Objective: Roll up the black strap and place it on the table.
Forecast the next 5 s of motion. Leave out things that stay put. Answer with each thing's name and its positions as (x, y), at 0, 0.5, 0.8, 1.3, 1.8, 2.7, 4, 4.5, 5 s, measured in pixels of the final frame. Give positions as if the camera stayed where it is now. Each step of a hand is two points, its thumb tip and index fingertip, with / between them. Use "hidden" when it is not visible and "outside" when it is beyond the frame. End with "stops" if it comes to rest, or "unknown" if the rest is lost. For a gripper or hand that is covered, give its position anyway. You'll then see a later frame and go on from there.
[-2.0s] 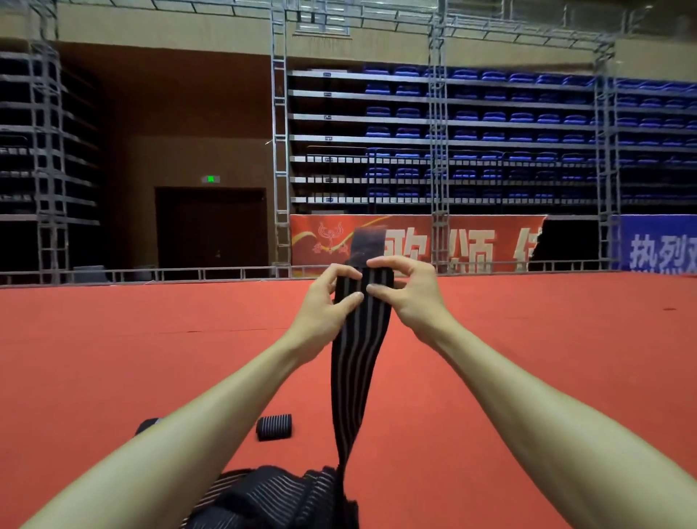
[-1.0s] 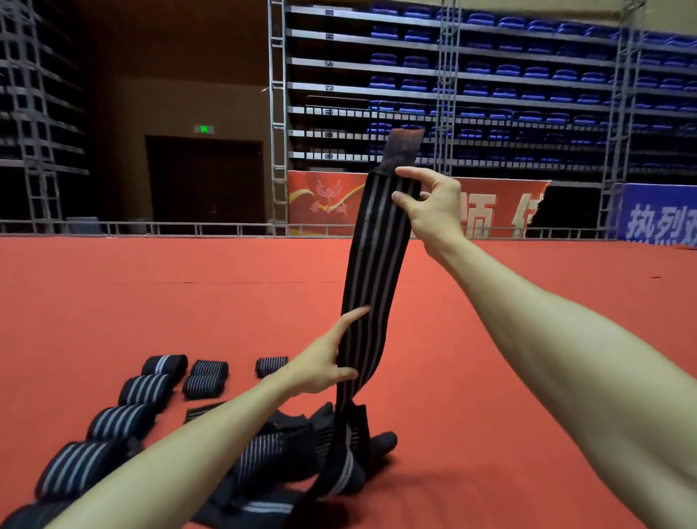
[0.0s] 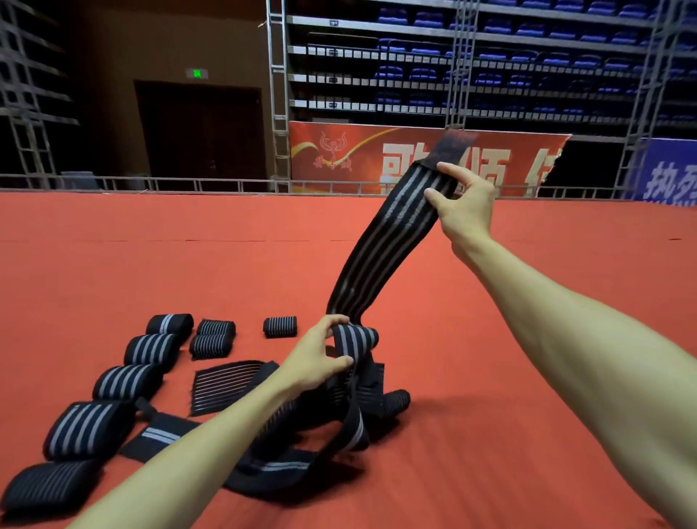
black strap with four grey stripes: (365, 273) (336, 266) (329, 280) (314, 297) (326, 324) (356, 325) (450, 408) (440, 413) (441, 418)
black strap with double grey centre stripe: (278, 469) (264, 461) (259, 463) (265, 466) (274, 474) (274, 474) (274, 474) (255, 475) (256, 473)
black wrap with thin pinstripes: (245, 387) (259, 401) (255, 401) (255, 402) (237, 386) stops
black wrap with thin pinstripes: (372, 395) (344, 362) (337, 367) (330, 395) (339, 425) (348, 446) stops
left hand: (349, 357)/(349, 320) (319, 334)/(317, 284) (313, 329)/(307, 279) (305, 324)/(300, 277) (319, 372)/(310, 312) (337, 385)/(335, 319) (412, 400)/(410, 389) (329, 410)/(328, 405) (329, 438)/(337, 424)
right hand: (426, 191)/(436, 164) (384, 210)/(393, 182) (352, 248)/(355, 219) (318, 296)/(325, 255) (324, 314)/(332, 270) (361, 301)/(378, 271) (464, 328)/(461, 311) (423, 333)/(418, 320) (425, 341)/(417, 328)

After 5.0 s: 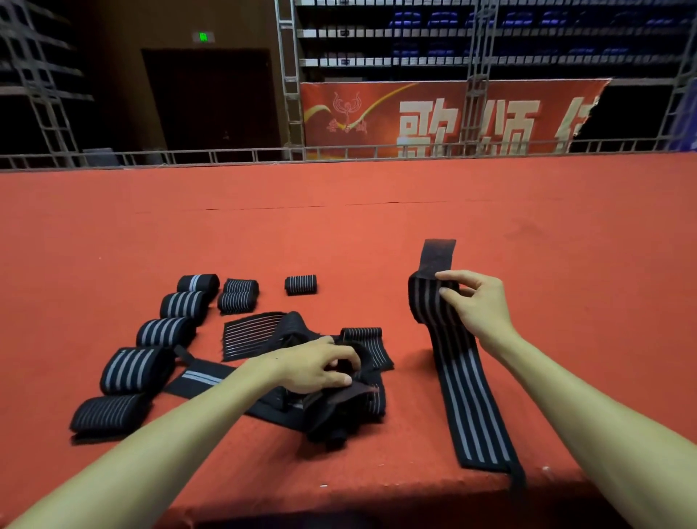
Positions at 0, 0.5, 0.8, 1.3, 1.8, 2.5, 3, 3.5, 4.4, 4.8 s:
black strap with four grey stripes: (457, 360) (461, 387) (466, 391) (462, 351) (434, 273) (417, 199) (471, 194) (488, 191) (473, 230) (479, 234)
black strap with double grey centre stripe: (285, 412) (286, 409) (287, 410) (296, 401) (304, 325) (346, 229) (382, 193) (411, 221) (432, 238) (437, 238)
black wrap with thin pinstripes: (265, 335) (265, 335) (265, 335) (272, 344) (260, 322) (301, 311) stops
left hand: (351, 377)/(358, 366) (355, 396)/(362, 381) (342, 399)/(358, 382) (344, 290)/(344, 296) (331, 224)/(337, 213) (331, 76)/(347, 49) outside (415, 73)/(435, 48) (440, 104)/(458, 78) (438, 79)/(431, 51)
right hand: (442, 289)/(435, 276) (439, 329)/(431, 314) (441, 332)/(433, 317) (452, 273)/(444, 257) (436, 168)/(432, 148) (434, 81)/(430, 48) (503, 30)/outside (514, 49)/(515, 21) (467, 97)/(467, 88) (466, 110)/(469, 99)

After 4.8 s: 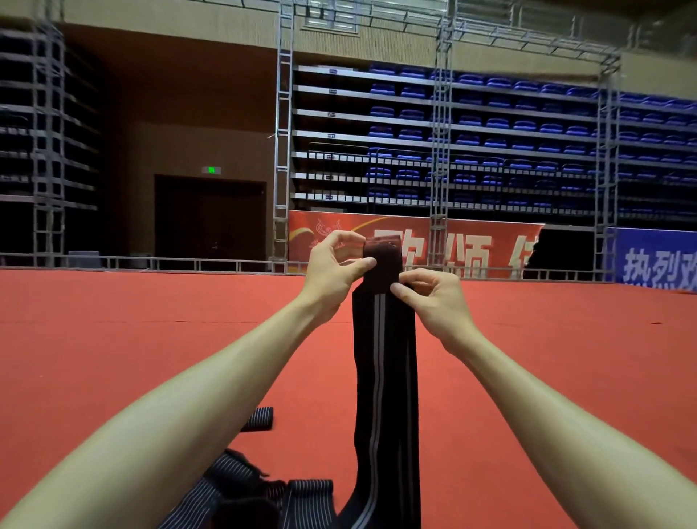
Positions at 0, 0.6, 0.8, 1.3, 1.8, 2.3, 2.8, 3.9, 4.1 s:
black strap with four grey stripes: (408, 393) (404, 398) (404, 404) (406, 406) (397, 404) (401, 409) (401, 426) hidden hidden
black strap with double grey centre stripe: (379, 387) (380, 393) (376, 394) (376, 396) (369, 394) (374, 393) (377, 392) (384, 381) (387, 368)
left hand: (371, 264)/(364, 245) (374, 264)/(364, 240) (372, 273)/(365, 254) (370, 273)/(365, 264) (365, 260)/(360, 257) (377, 299)/(373, 290) (377, 351)/(370, 315) (385, 403)/(377, 333) (374, 450)/(391, 380)
right hand: (393, 287)/(393, 281) (391, 270)/(388, 267) (389, 274)/(402, 263) (386, 271)/(397, 275) (365, 292)/(371, 278) (379, 290)/(386, 275) (382, 277)/(389, 258) (389, 255)/(399, 231) (397, 248)/(407, 223)

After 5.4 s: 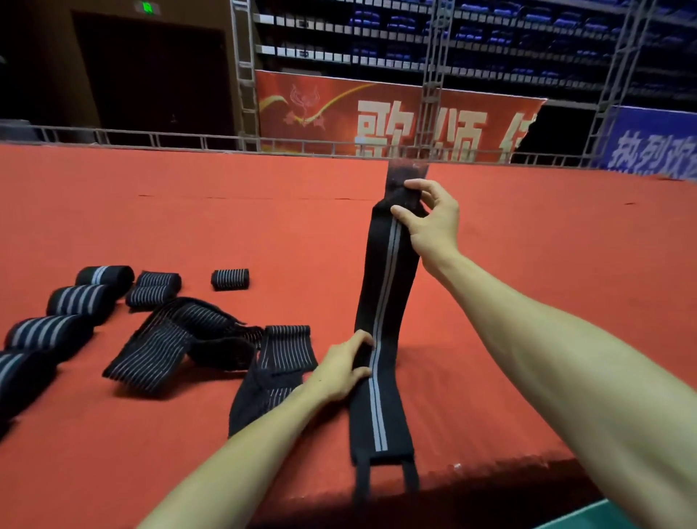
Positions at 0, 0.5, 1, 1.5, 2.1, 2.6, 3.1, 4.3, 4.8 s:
black strap with double grey centre stripe: (380, 322) (371, 349) (372, 368) (374, 368) (374, 373) (370, 374) (373, 382) (378, 383) (378, 378)
left hand: (370, 369)/(372, 347) (362, 365)/(365, 362) (356, 311)/(353, 306) (365, 316)/(353, 308) (362, 314)/(359, 308) (366, 316)/(365, 314) (371, 315)/(366, 322) (369, 331)/(373, 328) (375, 326)/(377, 326)
right hand: (394, 209)/(404, 186) (374, 271)/(379, 250) (365, 337)/(369, 311) (379, 323)/(378, 316) (380, 315)/(388, 308) (377, 315)/(375, 305) (376, 324)/(377, 324) (377, 329)/(371, 328) (380, 330)/(377, 327)

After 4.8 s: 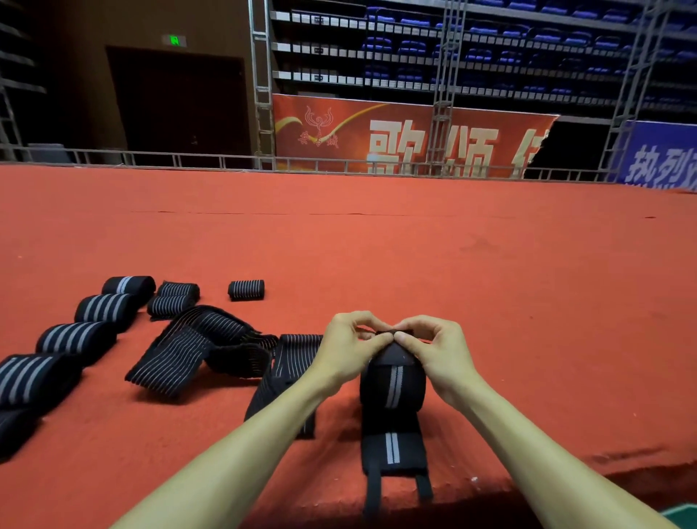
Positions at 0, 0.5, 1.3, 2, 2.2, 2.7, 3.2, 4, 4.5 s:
black strap with double grey centre stripe: (393, 385) (391, 380) (394, 371) (400, 362) (403, 356) (403, 346) (401, 347) (404, 342) (406, 328)
left hand: (390, 333)/(393, 333) (389, 325)/(390, 330) (390, 324)/(388, 317) (391, 327)/(392, 323) (400, 329)/(400, 321) (400, 333)/(398, 315) (391, 327)/(391, 309) (400, 307)/(404, 313) (402, 290)/(408, 292)
right hand: (395, 337)/(393, 334) (392, 332)/(393, 325) (393, 326)/(393, 316) (396, 310)/(385, 318) (400, 317)/(393, 315) (399, 329)/(417, 301) (396, 334)/(409, 300) (401, 320)/(407, 303) (402, 304)/(416, 276)

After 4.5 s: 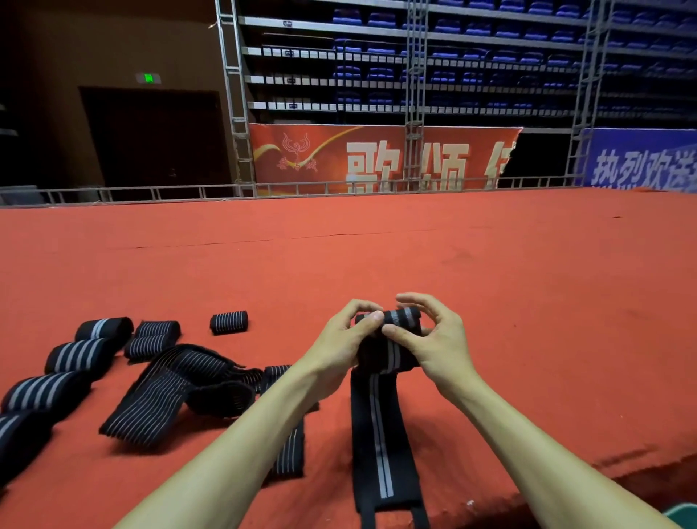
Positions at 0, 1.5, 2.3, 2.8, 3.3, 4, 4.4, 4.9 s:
black strap with double grey centre stripe: (388, 351) (377, 370) (373, 364) (375, 363) (374, 363) (370, 357) (369, 365) (365, 363)
left hand: (381, 312)/(387, 314) (365, 329)/(359, 306) (362, 340)/(362, 310) (375, 332)/(371, 316) (371, 330)/(364, 306) (364, 338)/(355, 314) unknown
right hand: (381, 327)/(393, 298) (377, 337)/(382, 321) (367, 306)/(369, 318) (371, 330)/(380, 315) (378, 346)/(377, 313) (359, 326)/(369, 304) (355, 344)/(363, 316) (362, 342)/(366, 310)

